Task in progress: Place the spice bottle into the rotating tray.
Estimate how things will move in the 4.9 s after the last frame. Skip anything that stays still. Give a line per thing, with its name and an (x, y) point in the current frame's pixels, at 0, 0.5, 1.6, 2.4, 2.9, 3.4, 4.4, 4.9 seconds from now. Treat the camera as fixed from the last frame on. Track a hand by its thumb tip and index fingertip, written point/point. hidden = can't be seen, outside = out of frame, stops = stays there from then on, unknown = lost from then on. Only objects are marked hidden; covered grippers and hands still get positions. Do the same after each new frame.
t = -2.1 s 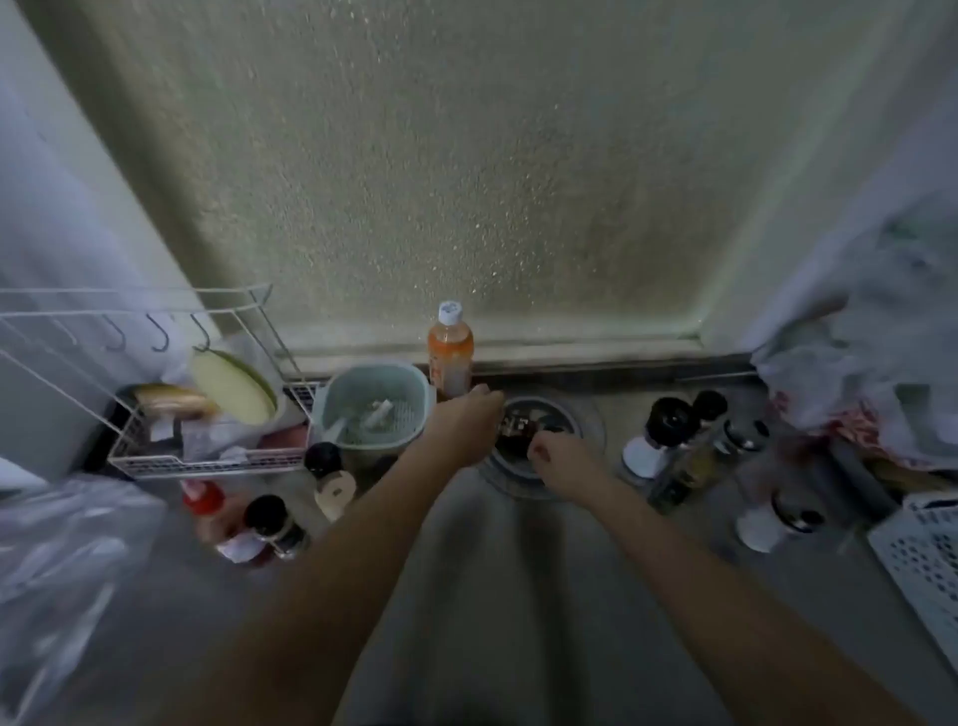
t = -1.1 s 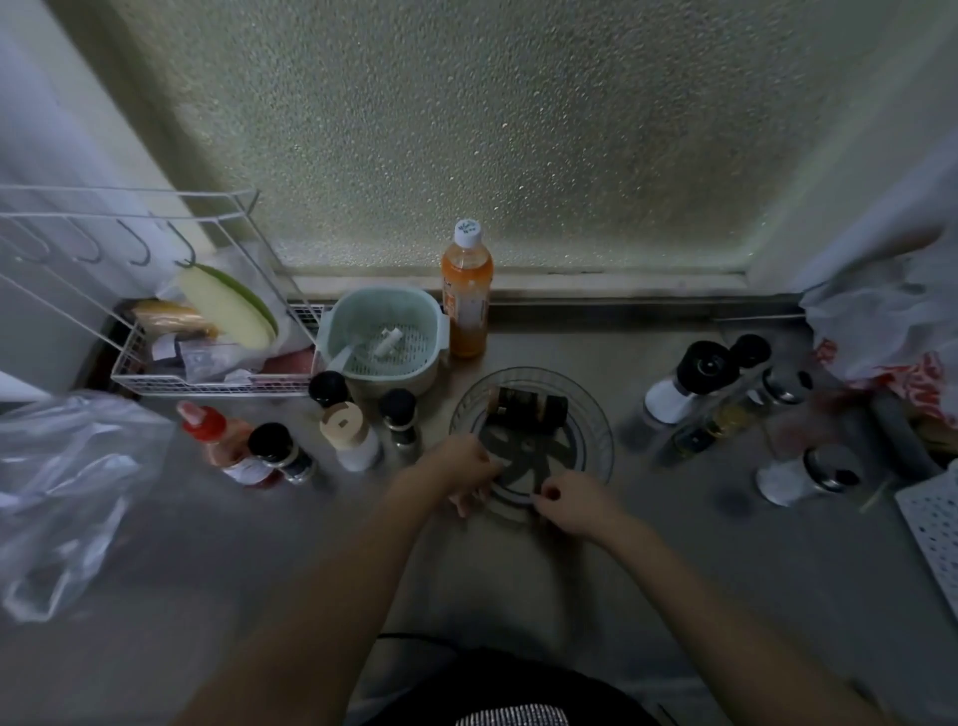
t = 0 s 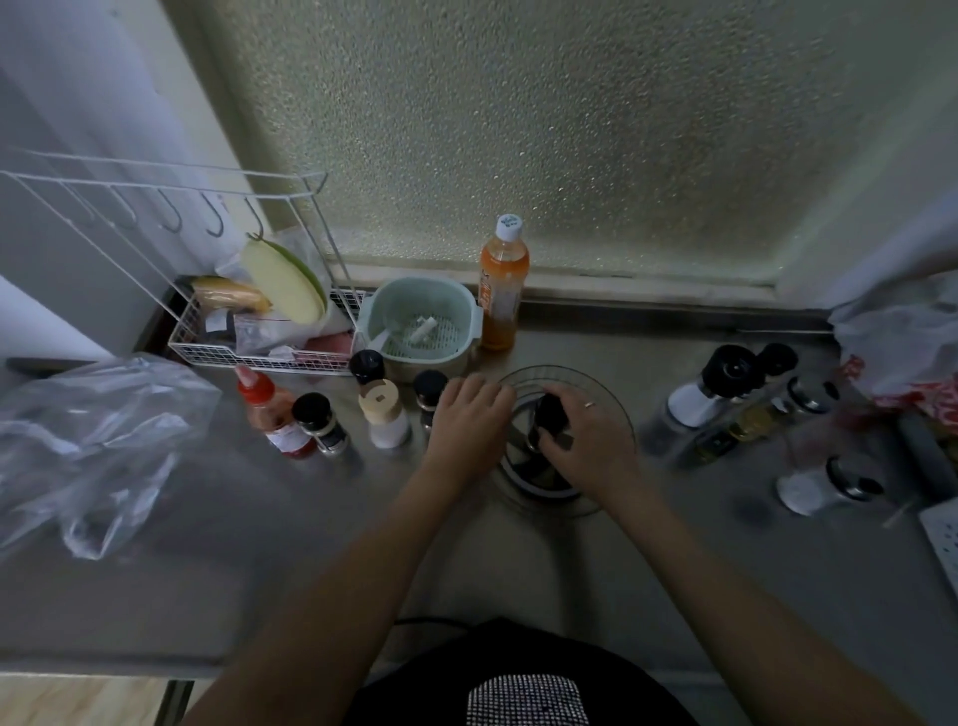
dark spice bottle with black cap: (548, 421) (528, 417) (561, 427) stops
black-capped spice jar: (430, 397) (453, 393) (530, 409) stops
white grinder with large black top: (714, 386) (714, 386) (663, 367) (603, 404) stops
small yellow-capped bottle: (738, 430) (738, 430) (738, 430) (679, 427) (648, 425) (627, 430) (628, 445) (628, 445)
white bottle with beige cap: (385, 413) (385, 413) (385, 413) (385, 413) (397, 412) (410, 410) (525, 449) (519, 450)
black-capped jar of pale spice: (320, 424) (320, 424) (320, 424) (320, 424) (320, 424) (320, 424) (320, 424) (351, 423)
salt shaker with steel lid: (828, 485) (828, 485) (828, 485) (828, 485) (828, 485) (828, 485) (828, 485) (800, 479)
left hand: (497, 418)/(505, 395) (460, 397)/(455, 375) (552, 398)/(548, 375) (552, 394)/(548, 370) (418, 405)/(414, 372) (420, 412)/(395, 405) (547, 472)/(525, 414) (355, 436)/(319, 394)
right hand: (538, 431)/(545, 386) (516, 400)/(516, 363) (658, 365)/(669, 308) (706, 404)/(712, 370) (658, 420)/(659, 393) (620, 426)/(634, 384) (729, 443)/(753, 394) (793, 476)/(853, 461)

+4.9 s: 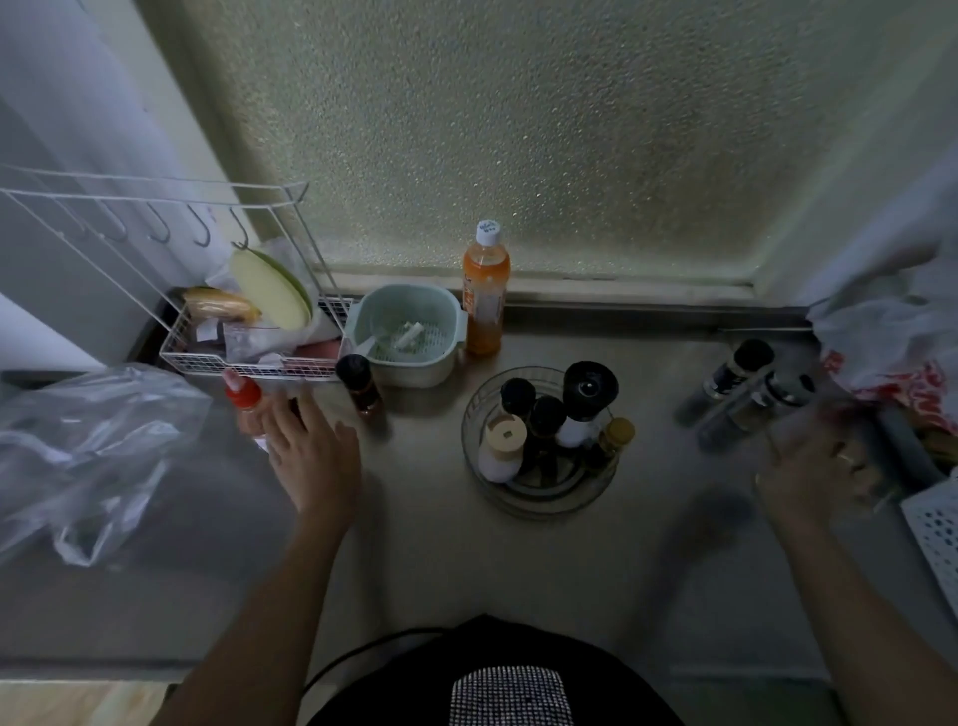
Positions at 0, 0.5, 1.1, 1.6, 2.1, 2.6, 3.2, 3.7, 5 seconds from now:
black-capped jar of pale spice: (338, 426) (367, 425) (475, 389) (481, 396) (482, 400) (480, 415) stops
salt shaker with steel lid: (779, 470) (752, 466) (609, 325) (541, 361) (537, 367) (526, 371) stops
black-capped jar of red spice: (359, 385) (359, 385) (359, 385) (359, 385) (359, 385) (359, 360) (444, 397) (449, 359) (573, 452)
tall black-capped spice bottle: (737, 370) (737, 370) (737, 370) (737, 370) (737, 370) (737, 370) (735, 366) (672, 332) (623, 414)
left hand: (341, 438)/(306, 398) (365, 419)/(343, 394) (485, 395)/(484, 365) (496, 404)/(495, 376) (500, 400)/(488, 373) (387, 383)/(371, 350) (450, 394)/(434, 373) (457, 354)/(436, 330) (567, 460)/(585, 441)
right hand: (773, 468)/(829, 452) (738, 492)/(773, 482) (595, 336)/(610, 290) (527, 385)/(529, 349) (544, 354)/(526, 334) (766, 363)/(791, 322) (728, 368)/(754, 352) (665, 325)/(688, 307) (608, 413)/(609, 388)

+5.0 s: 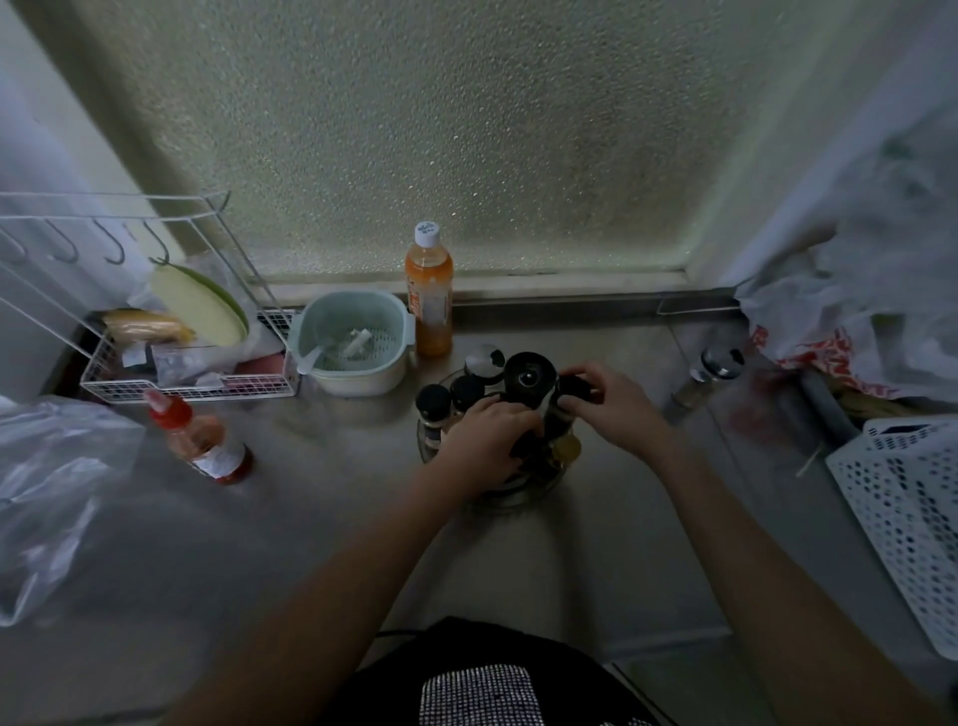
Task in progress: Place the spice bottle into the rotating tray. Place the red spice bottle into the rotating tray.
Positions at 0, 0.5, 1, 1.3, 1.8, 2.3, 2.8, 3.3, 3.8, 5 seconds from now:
black-capped jar of pale spice: (433, 413) (433, 413) (433, 413) (433, 413) (433, 413) (433, 413) (438, 426) (444, 440) (453, 450) (440, 430)
tall black-capped spice bottle: (567, 401) (548, 389) stops
glass dispenser with steel lid: (704, 382) (704, 382) (691, 374) (684, 389) (606, 483) (515, 460) (520, 455) (535, 438) stops
red sauce bottle with nozzle cap: (202, 439) (202, 439) (202, 439) (202, 439) (192, 431) (246, 436) (410, 434) (474, 446) (528, 477) (503, 476)
left hand: (522, 452)/(538, 431) (529, 449)/(536, 415) (418, 386)/(419, 375) (343, 447)/(342, 429) (234, 439)/(129, 444) (273, 420)/(241, 423) (440, 436)/(403, 389) (452, 441)/(454, 420) (453, 490)/(437, 435) (442, 447)/(429, 413)
right hand: (557, 402)/(557, 377) (652, 355)/(670, 337) (676, 380)/(709, 358) (676, 388)/(702, 377) (597, 470)/(647, 420) (508, 470)/(536, 406) (505, 455)/(527, 413) (446, 498)/(475, 441) (496, 499)/(534, 449) (481, 491)/(518, 455)

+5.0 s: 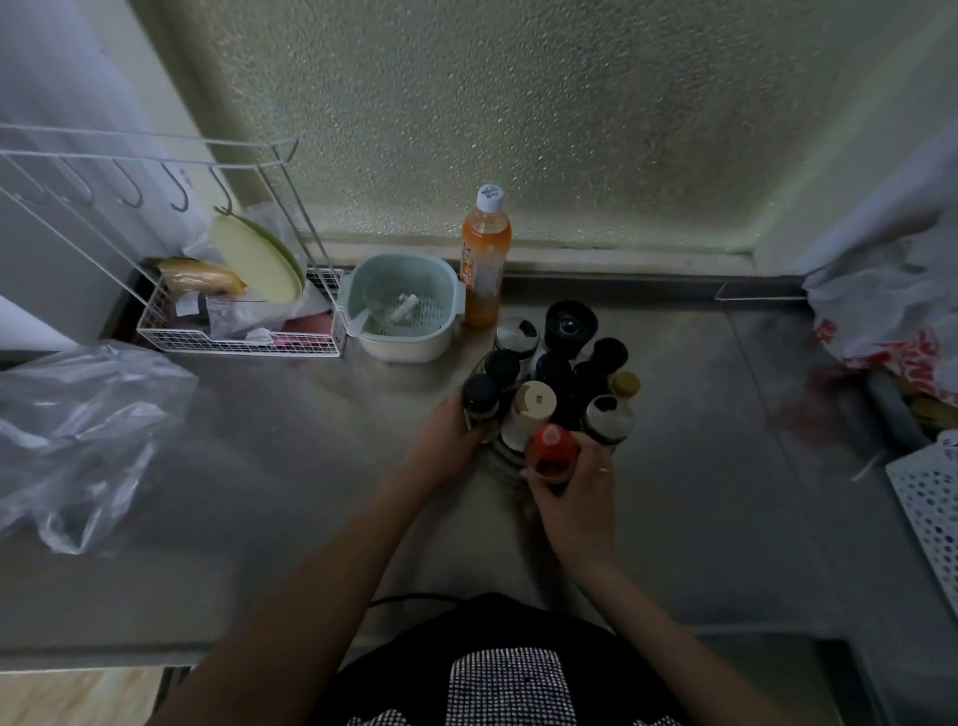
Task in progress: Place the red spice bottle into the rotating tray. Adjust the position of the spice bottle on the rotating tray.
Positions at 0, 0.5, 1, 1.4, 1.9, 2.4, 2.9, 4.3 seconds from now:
black-capped spice jar: (501, 370) (501, 370) (501, 370) (496, 364) (488, 368) (442, 361) (423, 393) (404, 390)
black-capped jar of pale spice: (481, 403) (479, 393) (465, 378) (447, 348) (456, 361) (413, 364) (393, 406) (370, 423)
salt shaker with steel lid: (516, 338) (516, 338) (535, 330) (535, 331) stops
glass dispenser with steel lid: (606, 421) (606, 421) (606, 421) (606, 421) (606, 421) (606, 421) (593, 422) (488, 349)
left hand: (489, 421)/(476, 386) (498, 407)/(483, 374) (492, 394)/(472, 367) (479, 368)/(455, 338) (501, 391)/(464, 354) (461, 375)/(431, 361) (438, 408)/(388, 376) (417, 404)/(394, 381)
right hand: (527, 469)/(568, 437) (608, 400)/(627, 393) (543, 339)/(531, 300) (491, 364)/(497, 341) (478, 373)/(481, 343) (541, 293)/(529, 286) (576, 435)/(589, 389) (484, 347)/(484, 311)

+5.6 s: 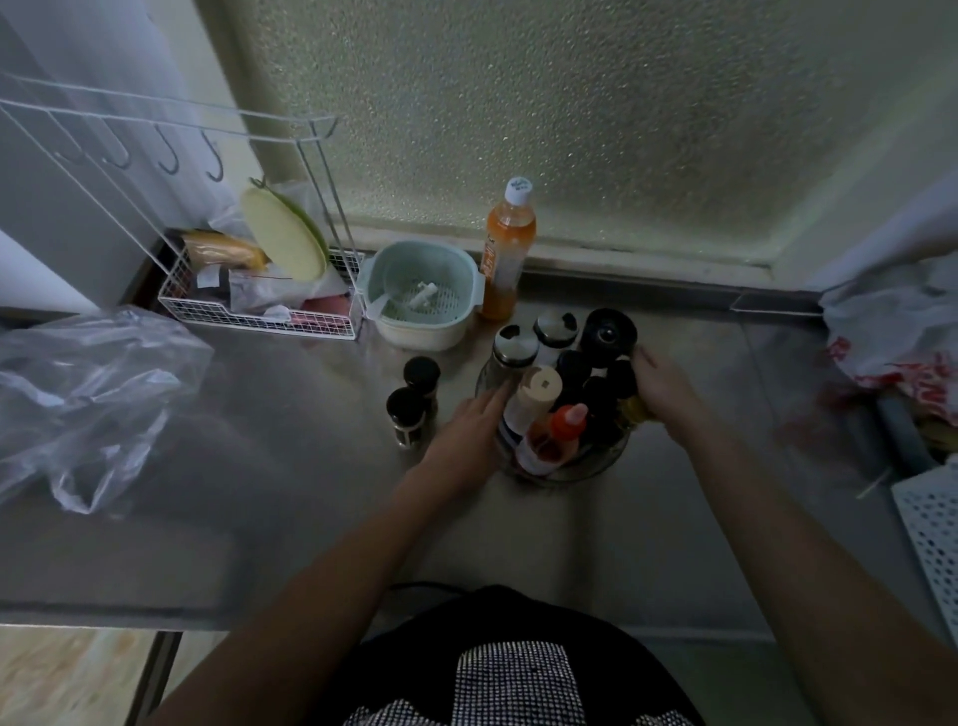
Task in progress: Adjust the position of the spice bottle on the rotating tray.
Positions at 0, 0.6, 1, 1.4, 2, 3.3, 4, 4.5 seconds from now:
black-capped spice jar: (422, 385) (422, 385) (422, 385) (422, 385) (422, 385) (422, 385) (424, 392) (499, 451)
white bottle with beige cap: (531, 400) (531, 400) (531, 400) (531, 400) (541, 388) (528, 337) stops
black-capped jar of pale spice: (407, 418) (407, 418) (407, 418) (407, 418) (407, 418) (407, 418) (323, 407) (421, 437)
red sauce bottle with nozzle cap: (552, 439) (552, 439) (552, 439) (538, 430) (572, 430) (511, 379) stops
left hand: (506, 439)/(509, 379) (516, 433)/(511, 375) (439, 413)/(448, 388) (445, 395)/(407, 350) (540, 428)/(547, 351) (525, 400)/(495, 370) (371, 410)/(312, 378) (455, 452)/(425, 407)
right hand: (634, 346)/(618, 352) (643, 359)/(647, 358) (569, 330)/(563, 328) (526, 404)/(543, 388) (561, 415)/(570, 401) (560, 389)/(542, 350) (420, 402)/(409, 356) (485, 437)/(508, 433)

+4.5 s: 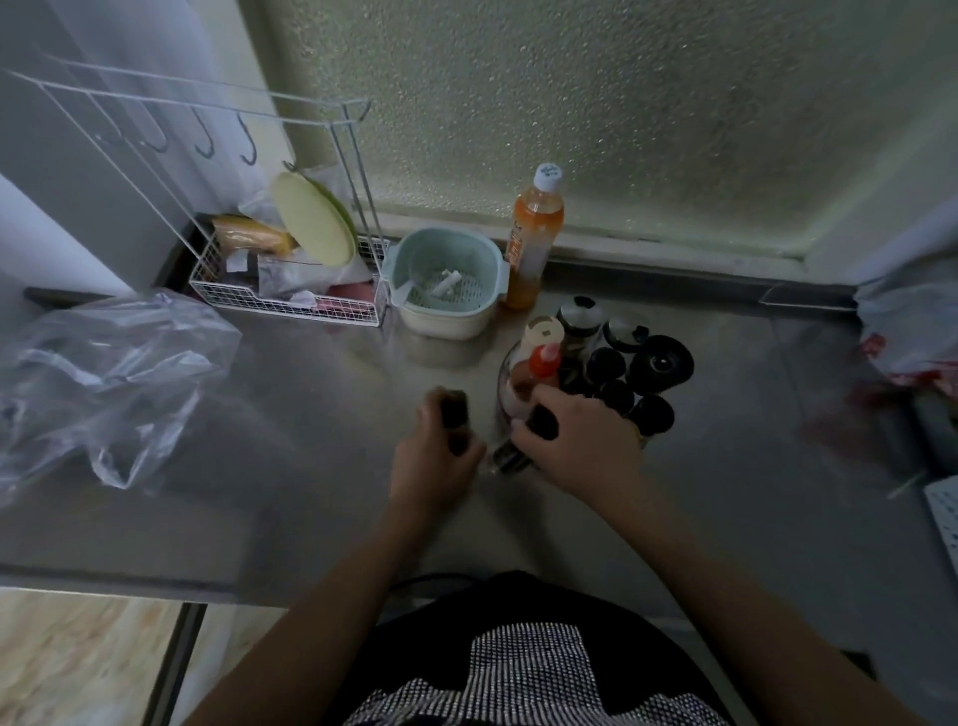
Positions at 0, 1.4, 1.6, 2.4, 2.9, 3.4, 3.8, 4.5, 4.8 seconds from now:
black-capped spice jar: (525, 439) (584, 363) stops
small yellow-capped bottle: (635, 429) (635, 429) (621, 444) (561, 437) (590, 450) (659, 453) (624, 417) (633, 408) (633, 408)
black-capped jar of pale spice: (455, 421) (613, 404) stops
tall black-capped spice bottle: (650, 416) (639, 433) (638, 429) (609, 432) (609, 421) (634, 431) stops
left hand: (479, 439)/(450, 394) (565, 477)/(565, 435) (592, 466)/(580, 421) (564, 450)/(547, 420) (589, 470)/(567, 446) (560, 467)/(553, 420) (572, 482)/(571, 446) (540, 484)/(537, 475) (531, 475)/(532, 464)
right hand: (511, 424)/(535, 421) (631, 456)/(644, 415) (614, 449)/(633, 400) (569, 443)/(611, 406) (599, 437)/(607, 418) (626, 459)/(644, 443) (613, 440)/(629, 410) (611, 481)/(612, 471) (600, 474)/(606, 469)

